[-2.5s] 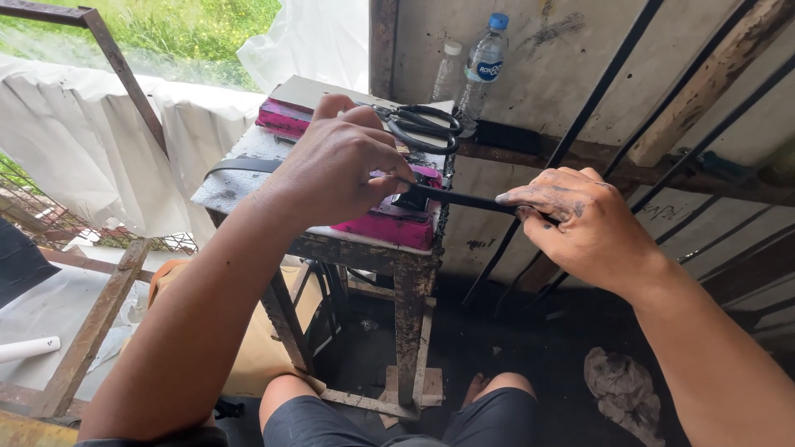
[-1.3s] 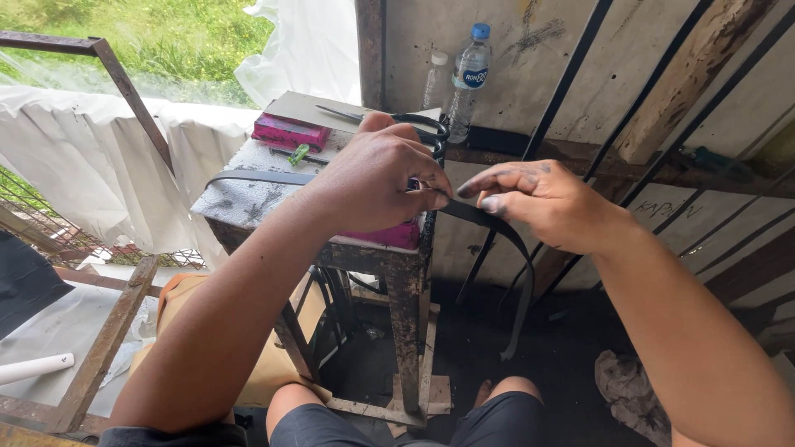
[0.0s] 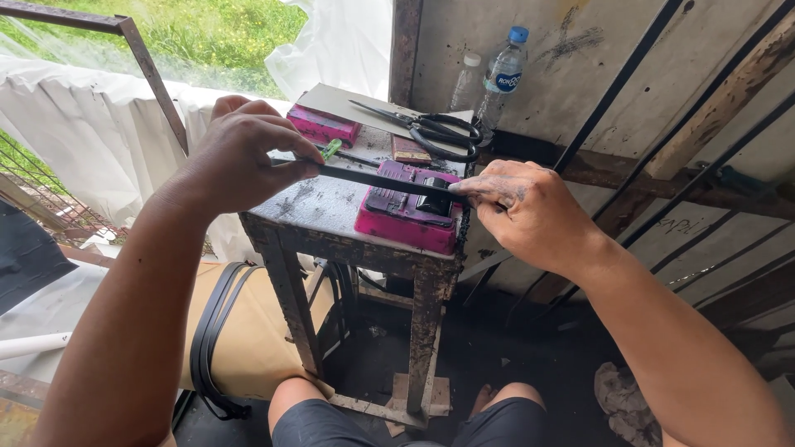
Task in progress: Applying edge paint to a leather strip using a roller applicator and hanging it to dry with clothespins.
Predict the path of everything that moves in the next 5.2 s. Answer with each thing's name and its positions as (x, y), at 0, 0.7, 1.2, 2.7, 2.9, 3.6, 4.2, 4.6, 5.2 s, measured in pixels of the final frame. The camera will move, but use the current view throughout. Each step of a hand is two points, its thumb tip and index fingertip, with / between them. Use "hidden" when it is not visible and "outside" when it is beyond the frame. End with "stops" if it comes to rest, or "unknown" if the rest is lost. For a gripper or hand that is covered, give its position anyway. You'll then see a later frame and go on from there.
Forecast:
black leather strip: (366, 179) (450, 198) (487, 207) (480, 205) (451, 193) (396, 186) (470, 203) (501, 210) (514, 215)
left hand: (315, 170)/(316, 159) (392, 189)/(391, 182) (441, 201)/(442, 194) (464, 203)/(459, 187) (408, 190)/(404, 174) (337, 176)/(340, 165) (414, 193)/(417, 185) (444, 198)/(440, 194) (478, 201)/(469, 187)
right hand: (474, 198)/(461, 199) (550, 212)/(534, 209) (596, 223)/(580, 219) (511, 199)/(490, 200) (507, 194)/(491, 195) (478, 192)/(470, 194) (553, 215)/(535, 210) (583, 224)/(564, 219) (574, 201)/(541, 211)

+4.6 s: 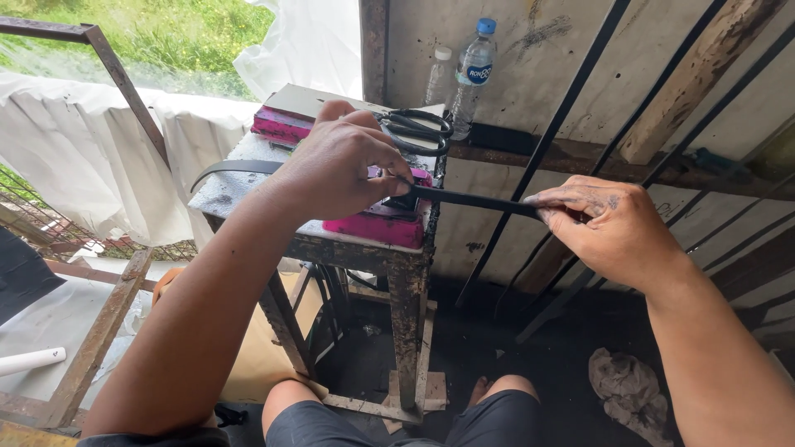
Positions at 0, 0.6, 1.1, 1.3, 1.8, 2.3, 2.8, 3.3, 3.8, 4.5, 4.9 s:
black leather strip: (470, 200) (482, 204) (433, 193) (400, 182) (368, 179) (428, 190) (473, 199) (494, 204) (463, 198) (389, 180) (384, 182)
left hand: (412, 190)/(409, 186) (443, 191)/(434, 178) (392, 193)/(387, 173) (332, 176)/(329, 160) (298, 169)/(299, 156) (354, 182)/(351, 173) (406, 190)/(406, 185) (423, 187)/(425, 177) (440, 193)/(434, 178) (302, 170)/(300, 156) (298, 170)/(298, 160)
right hand: (550, 209)/(532, 206) (541, 187)/(510, 199) (473, 188)/(456, 188) (461, 185)/(447, 182) (434, 181)/(422, 182) (488, 189)/(472, 191) (542, 205)/(522, 200) (546, 200)/(523, 206) (484, 189)/(461, 193) (439, 184)/(430, 179) (431, 182)/(420, 178)

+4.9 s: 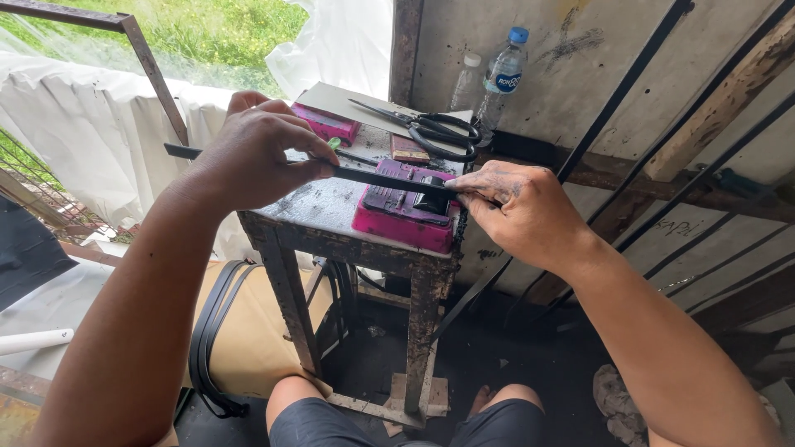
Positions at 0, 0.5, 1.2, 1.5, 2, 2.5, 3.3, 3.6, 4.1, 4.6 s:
black leather strip: (416, 187) (476, 200) (527, 219) (549, 226) (518, 227) (461, 197) (442, 192) (479, 200) (542, 216) (569, 231)
left hand: (331, 171)/(332, 160) (386, 184)/(385, 175) (444, 197)/(438, 187) (456, 198)/(448, 185) (462, 205)/(458, 191) (351, 170)/(350, 157) (342, 171)/(344, 161) (377, 176)/(379, 171) (439, 193)/(437, 184) (465, 191)/(460, 184)
right hand: (464, 191)/(453, 186) (518, 203)/(507, 196) (576, 223)/(561, 218) (579, 213)/(554, 216) (514, 213)/(494, 210) (501, 199)/(482, 196) (485, 198)/(470, 190) (521, 206)/(506, 196) (580, 222)/(568, 213) (597, 233)/(575, 224)

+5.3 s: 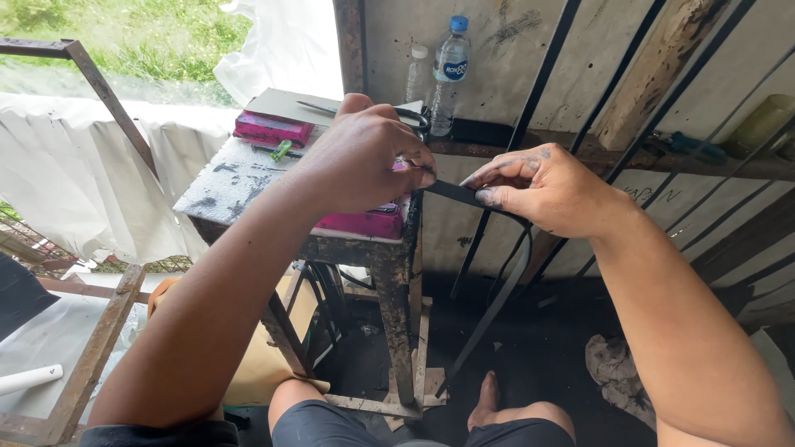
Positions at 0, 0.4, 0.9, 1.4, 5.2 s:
black leather strip: (522, 231) (508, 239) (477, 238) (509, 244) outside
left hand: (429, 182)/(424, 170) (370, 170)/(366, 161) (342, 171)/(336, 164) (380, 179)/(376, 170) unknown
right hand: (483, 195)/(467, 194) (463, 183)/(448, 182) (429, 177)/(424, 176) (471, 180)/(462, 179) outside

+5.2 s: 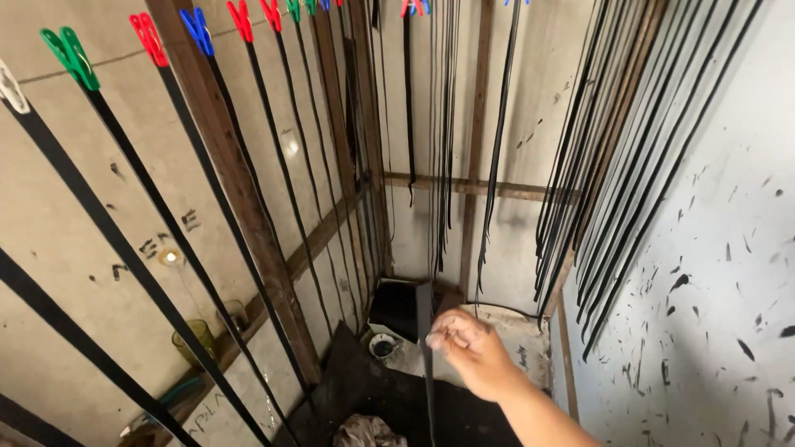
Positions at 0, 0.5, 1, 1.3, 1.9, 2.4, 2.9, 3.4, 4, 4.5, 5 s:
black leather strip: (427, 360) (459, 288) (453, 222) (458, 191) (461, 160) (458, 153) (457, 144) (456, 140) (458, 136) (462, 128) (464, 123)
right hand: (433, 341)/(431, 342) (469, 238)/(473, 240) (466, 172)/(467, 169) (471, 147)/(469, 147) (469, 130)/(466, 129) (467, 115)/(463, 114) (467, 103)/(465, 100) (466, 96)/(464, 95) (466, 77)/(464, 65) (473, 59)/(467, 46) (474, 54)/(466, 38)

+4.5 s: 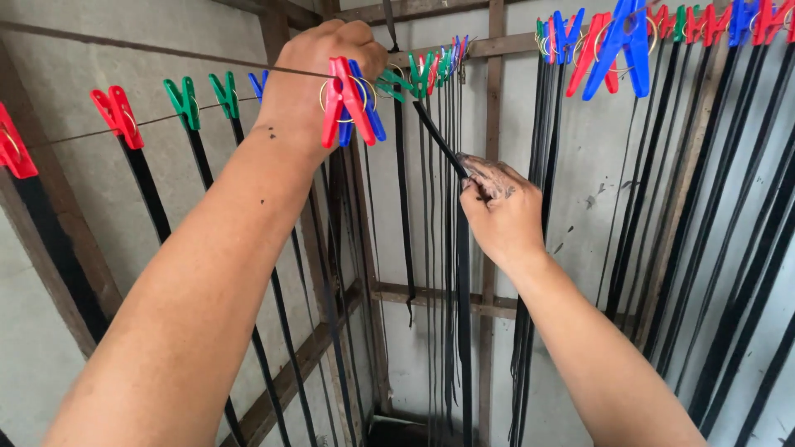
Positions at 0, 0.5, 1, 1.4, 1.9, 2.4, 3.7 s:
black leather strip: (463, 292) (465, 285) (467, 287) (456, 285) (430, 284) (414, 280) (413, 271)
green clothespin: (393, 84) (400, 86) (404, 86) (402, 67) (397, 69) (393, 70) (388, 67)
left hand: (345, 78)/(366, 79) (356, 85)/(377, 73) (367, 78)/(390, 72) (365, 71)/(399, 34) (355, 100)/(390, 43) (367, 113)/(398, 54) (360, 394)/(348, 345)
right hand: (475, 182)/(464, 161) (477, 175)/(460, 150) (474, 180)/(456, 153) (457, 186)/(446, 153) (427, 189)/(417, 158) (412, 191)/(404, 162) (440, 325)/(443, 302)

